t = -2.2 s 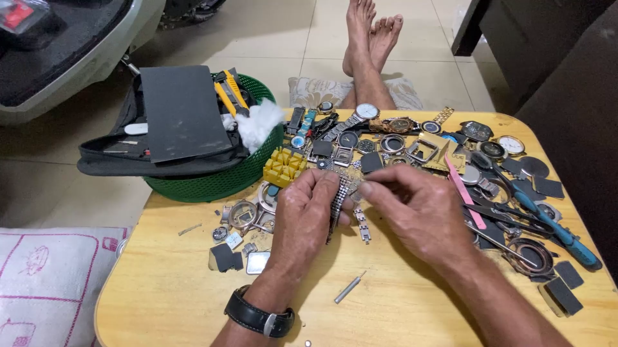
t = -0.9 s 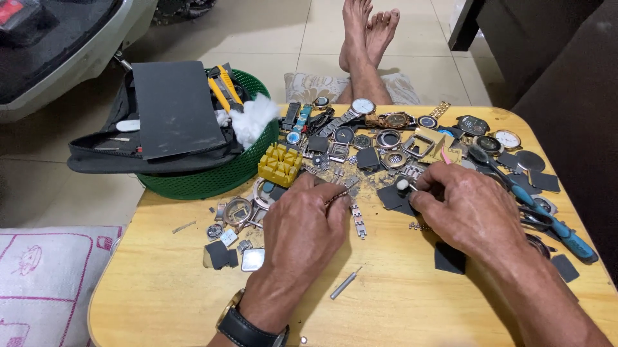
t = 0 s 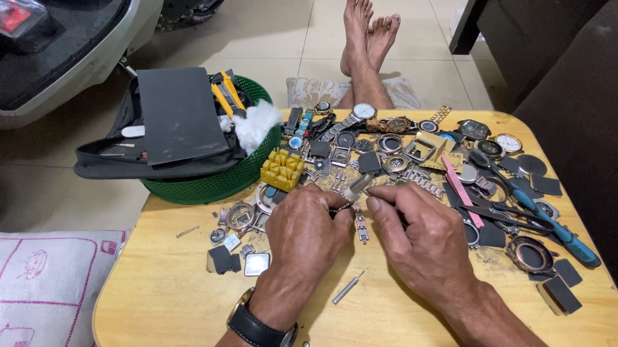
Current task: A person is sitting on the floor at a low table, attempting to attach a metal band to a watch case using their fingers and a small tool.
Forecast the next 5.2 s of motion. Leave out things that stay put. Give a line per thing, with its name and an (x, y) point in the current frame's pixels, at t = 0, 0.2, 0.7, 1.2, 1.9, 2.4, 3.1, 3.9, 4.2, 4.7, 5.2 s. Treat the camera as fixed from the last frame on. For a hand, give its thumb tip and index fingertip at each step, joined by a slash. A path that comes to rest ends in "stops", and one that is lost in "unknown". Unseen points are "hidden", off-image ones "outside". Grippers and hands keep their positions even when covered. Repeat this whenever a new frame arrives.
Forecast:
square watch case with silver beaded band: (340, 207) (340, 207) (341, 207) (341, 207) (341, 207) (342, 207) (333, 184) (319, 182) (328, 196) (361, 222) (356, 205)
small metal hammer: (369, 194) (375, 191) (372, 192) (372, 194) (365, 199) (372, 194) hidden hidden (478, 234) stops
left hand: (341, 213)/(342, 207) (342, 214)/(342, 206) (342, 212)/(344, 206) (343, 213)/(342, 207) (342, 213)/(342, 205) (341, 213)/(343, 208) (323, 180)/(333, 164) (315, 186)/(300, 151) (317, 183)/(302, 156) (352, 197)/(363, 195) (303, 177)/(278, 143)
right hand: (375, 207)/(371, 197) (383, 201)/(381, 192) (380, 202)/(378, 198) (380, 205)/(376, 201) (374, 212)/(371, 203) (382, 206)/(378, 202) (395, 202)/(391, 198) (393, 197)/(392, 200) (394, 182)/(388, 182) (364, 196)/(375, 184) (377, 187)/(383, 180)

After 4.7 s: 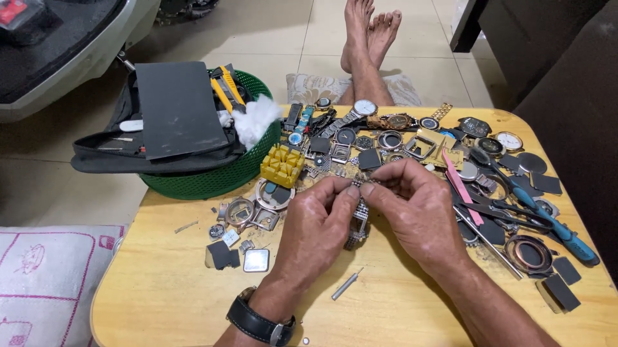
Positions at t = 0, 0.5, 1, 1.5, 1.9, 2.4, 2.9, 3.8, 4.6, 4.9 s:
square watch case with silver beaded band: (359, 218) (355, 201) (355, 201) (354, 209) (354, 208) (353, 210) (352, 210) (353, 212) (356, 212) (361, 211)
yellow plastic band holder block: (282, 166) (287, 165) (263, 166) (282, 180) (281, 169) (304, 163) (296, 178) (283, 198) stops
left hand: (351, 193)/(362, 191) (301, 172)/(277, 138) (275, 182)/(248, 148) (291, 198)/(266, 162) (293, 187)/(261, 151) (303, 186)/(288, 143) (315, 197)/(276, 148) (304, 148)/(304, 141) (315, 125)/(324, 127) (355, 178)/(364, 178)
right hand: (363, 192)/(374, 180) (376, 183)/(382, 176) (374, 186)/(378, 178) (370, 191)/(375, 183) (370, 191)/(373, 183) (370, 188)/(377, 180) (368, 187)/(375, 180) (367, 189)/(374, 182) (377, 186)/(371, 174) (371, 183)/(367, 180)

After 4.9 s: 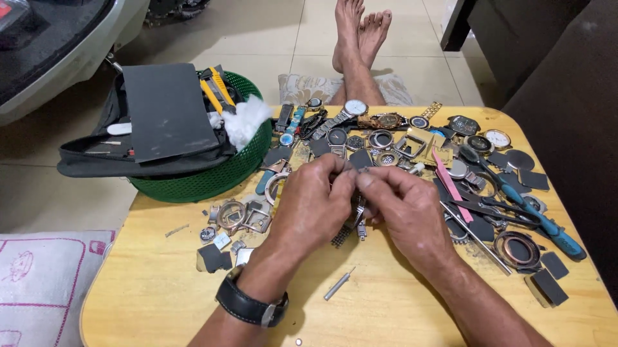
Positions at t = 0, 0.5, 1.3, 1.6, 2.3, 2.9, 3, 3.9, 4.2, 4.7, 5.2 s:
square watch case with silver beaded band: (353, 212) (366, 197) (340, 169) (364, 196) (361, 201) (355, 200) (354, 199) (360, 202) (361, 202) (362, 204) (361, 210)
left hand: (346, 178)/(355, 178) (340, 184)/(353, 168) (344, 171)/(330, 172) (349, 180)/(342, 189) (356, 204)/(359, 205) (352, 194)/(357, 196) (351, 193)/(356, 195) (349, 197)/(357, 202) (355, 200)/(358, 202) stops
right hand: (363, 183)/(359, 180) (396, 163)/(389, 165) (375, 181)/(372, 182) (393, 177)/(390, 183) (377, 181)/(376, 181) (372, 175)/(370, 173) (370, 179)/(369, 180) (369, 182)/(367, 167) (373, 188)/(365, 175) (366, 194)/(357, 182) (373, 181)/(372, 176)

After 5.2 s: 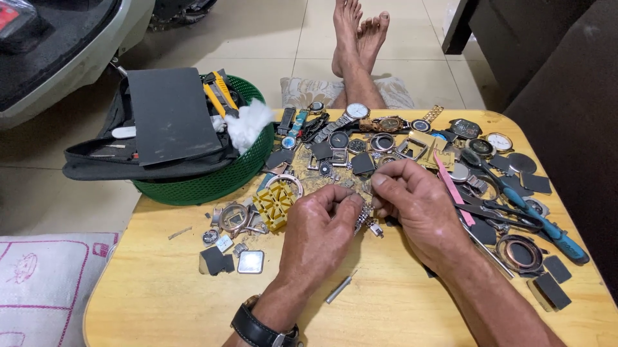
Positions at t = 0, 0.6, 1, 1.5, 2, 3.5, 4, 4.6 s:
square watch case with silver beaded band: (363, 212) (358, 206) (355, 207) (347, 208) (349, 209) (346, 214) (345, 211) (343, 209)
left hand: (357, 205)/(360, 208) (353, 201)/(356, 202) (353, 199)/(354, 199) (340, 195)/(343, 197) (342, 193)/(345, 196) (332, 189)/(345, 194) (331, 186)/(343, 192) (328, 184)/(343, 192)
right hand: (375, 183)/(374, 179) (367, 198)/(366, 184) (367, 203)/(361, 188) (408, 172)/(402, 164) (370, 203)/(379, 205) (373, 188)/(380, 173) (367, 191)/(369, 179) (361, 194)/(362, 195)

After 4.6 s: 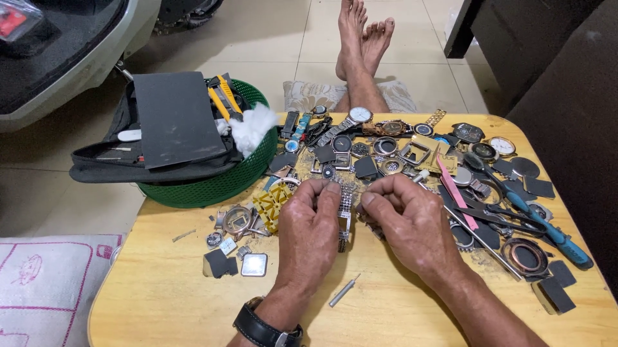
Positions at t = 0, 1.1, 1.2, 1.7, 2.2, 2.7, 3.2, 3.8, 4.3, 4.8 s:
square watch case with silver beaded band: (345, 214) (344, 215) (345, 215) (344, 215) (346, 215) (347, 217) (352, 204) (348, 199) stops
small metal hammer: (474, 235) (474, 235) (474, 235) (474, 235) (474, 235) (474, 235) (474, 235) (417, 179) (416, 174) (371, 196)
left hand: (330, 189)/(344, 197) (331, 190)/(345, 198) (331, 190)/(345, 198) (331, 191)/(345, 200) (331, 191)/(346, 199) (338, 189)/(353, 203) (366, 212)/(363, 184) (349, 203)/(346, 200) stops
right hand: (363, 199)/(363, 199) (364, 198)/(363, 199) (363, 198)/(362, 199) (365, 199)/(364, 198) (360, 203)/(360, 197) (368, 195)/(361, 191) (371, 195)/(362, 190) (416, 181)/(426, 176) (427, 174)/(428, 174) (379, 209)/(378, 203)

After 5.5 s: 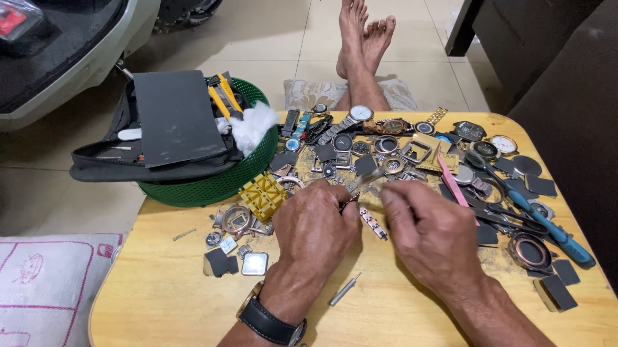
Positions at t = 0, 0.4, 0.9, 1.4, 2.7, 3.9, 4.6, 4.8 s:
square watch case with silver beaded band: (349, 201) (349, 201) (349, 200) (348, 200) (333, 202) (381, 203) (380, 188) (346, 178)
small metal hammer: (378, 184) (379, 184) (377, 186) (378, 190) (473, 245) stops
left hand: (348, 204)/(348, 205) (349, 205)/(348, 204) (349, 205)/(348, 205) (349, 204)/(348, 206) (327, 185)/(336, 185) (379, 222)/(373, 197) (350, 209)/(353, 185) (346, 190)/(340, 162)
right hand: (389, 198)/(385, 194) (387, 198)/(385, 187) (386, 199)/(384, 191) (389, 196)/(388, 194) (355, 201)/(351, 171) (392, 188)/(400, 166) (412, 172)/(417, 154) (392, 182)/(405, 144)

